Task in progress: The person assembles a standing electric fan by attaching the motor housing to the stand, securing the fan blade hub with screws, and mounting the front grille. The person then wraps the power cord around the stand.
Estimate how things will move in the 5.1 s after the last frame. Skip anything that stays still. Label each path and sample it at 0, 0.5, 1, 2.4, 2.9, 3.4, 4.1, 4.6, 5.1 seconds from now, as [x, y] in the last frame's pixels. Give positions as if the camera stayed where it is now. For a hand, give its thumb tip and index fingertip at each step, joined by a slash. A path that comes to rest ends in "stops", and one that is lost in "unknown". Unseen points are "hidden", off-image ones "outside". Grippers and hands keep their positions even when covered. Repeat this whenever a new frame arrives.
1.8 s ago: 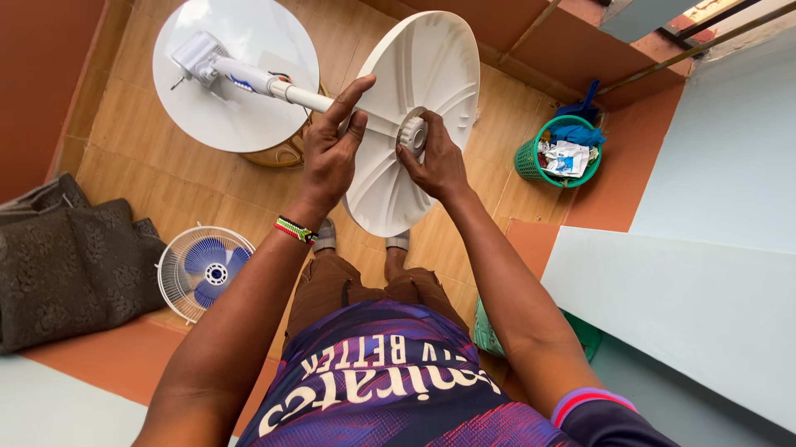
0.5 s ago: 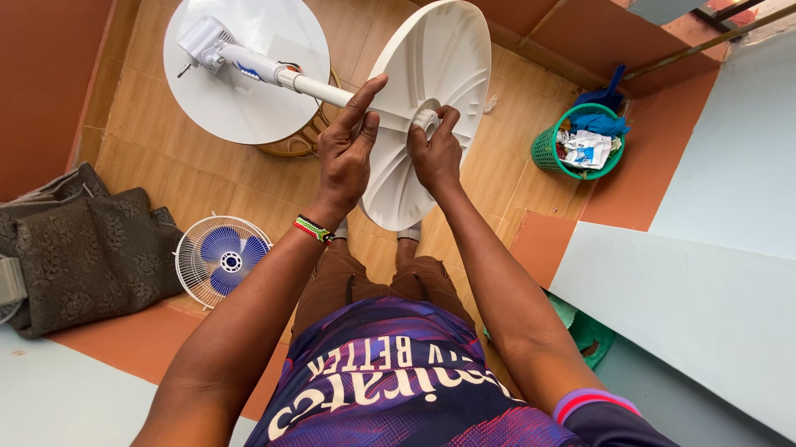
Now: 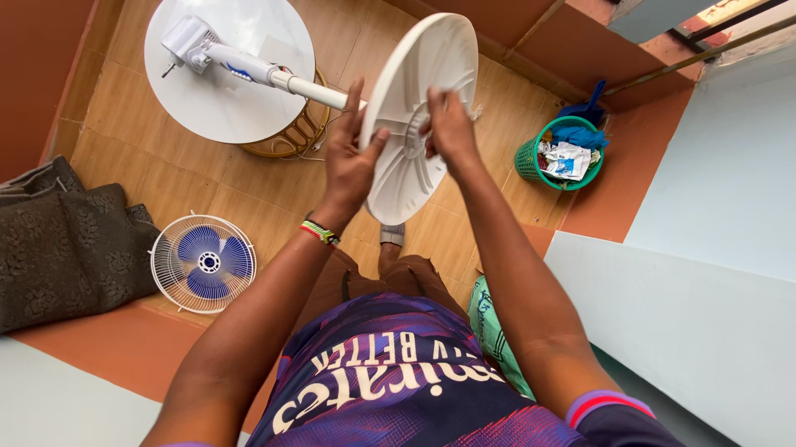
white fan stand with motor and round base: [311, 91] [291, 44] [294, 69] outside outside outside outside outside outside
white power cord: hidden [307, 113] hidden hidden [194, 51] [121, 70] [115, 26] [134, 30] [125, 26]
left hand: [388, 135]/[359, 85] [361, 100]/[356, 92] [335, 81]/[334, 85] [194, 21]/[186, 14] [210, 58]/[204, 62] [120, 74]/[157, 101] [158, 17]/[105, 11] [151, 14]/[122, 3] [146, 11]/outside
right hand: [431, 86]/[432, 99] [424, 100]/[444, 73] [371, 89]/[369, 53] [124, 19]/outside outside outside outside outside outside

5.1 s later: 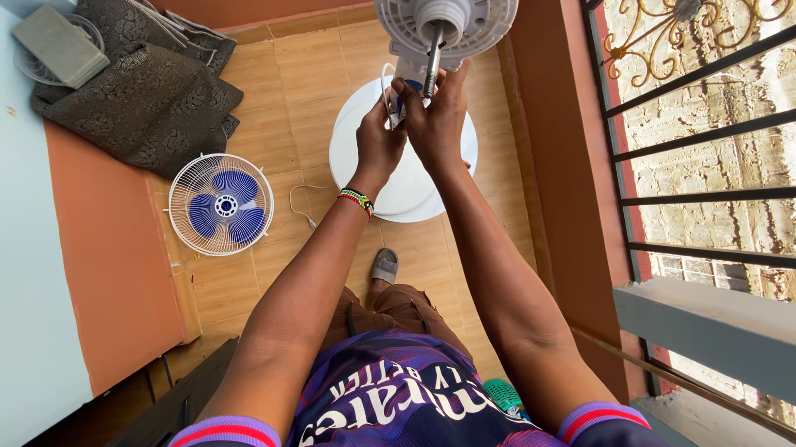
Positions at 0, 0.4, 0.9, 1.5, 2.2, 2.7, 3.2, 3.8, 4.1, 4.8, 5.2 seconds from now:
white fan stand with motor and round base: [410, 87] [411, 95] [357, 88] stops
white power cord: [387, 102] [386, 108] [359, 147] [340, 148] [403, 139] [403, 96] [416, 116] [402, 96] [339, 120] [263, 96] [356, 151]
left hand: [409, 116]/[402, 85] [411, 122]/[398, 90] [353, 94]/[361, 99] [337, 148]/[347, 174] [349, 173]/[363, 191] [334, 144]/[352, 164] [354, 139]/[365, 163] [331, 138]/[359, 152] [326, 134]/[365, 101] [250, 58]/[275, 32] [341, 141]/[369, 144]
right hand: [401, 82]/[438, 58] [401, 81]/[445, 54] [347, 187]/[344, 169] [343, 132]/[315, 141] [471, 73]/[446, 73] [490, 37]/[456, 45] [548, 19]/[506, 24] [505, 53]/[464, 73] [368, 132]/[393, 101] [348, 171]/[354, 174] [332, 162]/[371, 136]

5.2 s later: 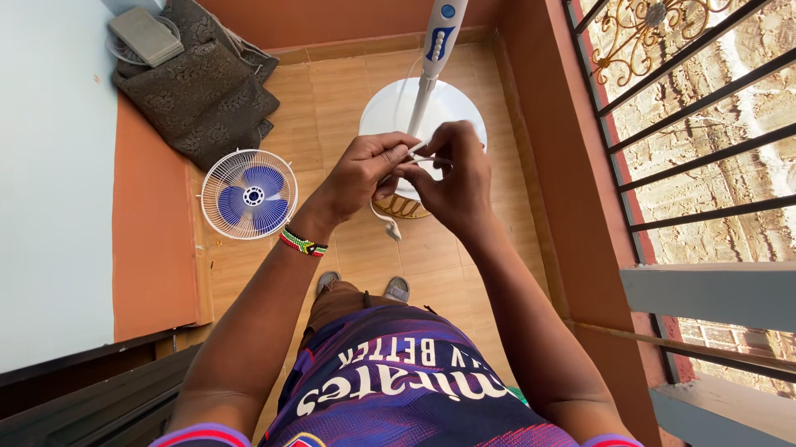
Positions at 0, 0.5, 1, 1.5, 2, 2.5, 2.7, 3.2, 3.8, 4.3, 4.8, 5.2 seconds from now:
white power cord: [417, 155] [423, 180] [392, 170] [386, 119] [450, 170] [441, 151] [453, 149] [424, 156] [426, 160] [434, 157] [421, 147] [356, 96]
left hand: [404, 146]/[425, 151] [417, 162]/[428, 182] [364, 89]/[367, 118] [387, 67]/[390, 97] [432, 122]/[448, 154] [419, 120]/[411, 160] [373, 113]/[368, 151] [415, 147]/[407, 141] [426, 142]/[416, 146] [410, 107]/[413, 152] [393, 105]/[393, 144] [297, 45]/[315, 82]
right hand: [397, 163]/[435, 140] [445, 121]/[444, 142] [449, 146]/[425, 156] [411, 176]/[418, 177] [446, 141]/[475, 123] [464, 100]/[459, 136] [479, 101]/[475, 137] [458, 120]/[450, 153] [451, 118]/[452, 152] [459, 117]/[464, 150] [451, 119]/[440, 143] [434, 149]/[433, 143]

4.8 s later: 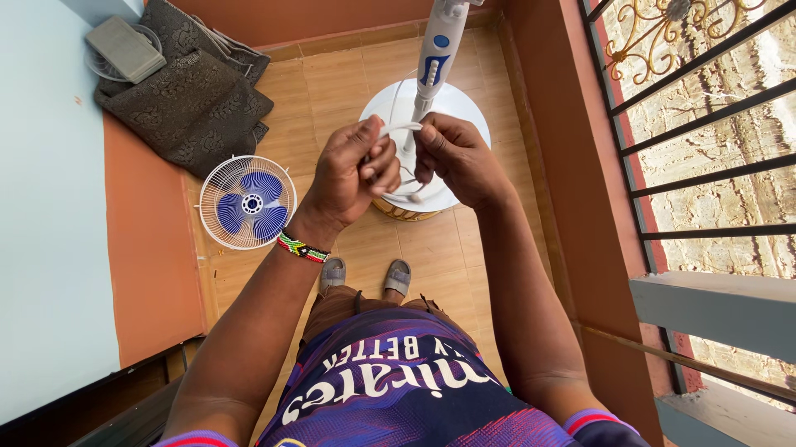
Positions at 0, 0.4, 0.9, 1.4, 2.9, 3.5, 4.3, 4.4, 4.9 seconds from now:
white power cord: [400, 155] [335, 101] [401, 134] [400, 180] [406, 163] [397, 170] [391, 168] [389, 168] [396, 178]
left hand: [368, 114]/[371, 153] [266, 54]/[288, 91] [395, 121]/[401, 150] [388, 131]/[397, 154] [384, 139]/[408, 151] [378, 165]/[386, 145] [386, 180]/[383, 193] [386, 174]/[384, 186] [388, 183]/[383, 194]
right hand: [431, 125]/[422, 148] [419, 151]/[419, 145] [388, 170]/[388, 157] [409, 134]/[410, 155] [428, 119]/[416, 145] [411, 128]/[407, 154] [406, 169]/[406, 148] [402, 177]/[401, 157] [404, 169]/[404, 149]

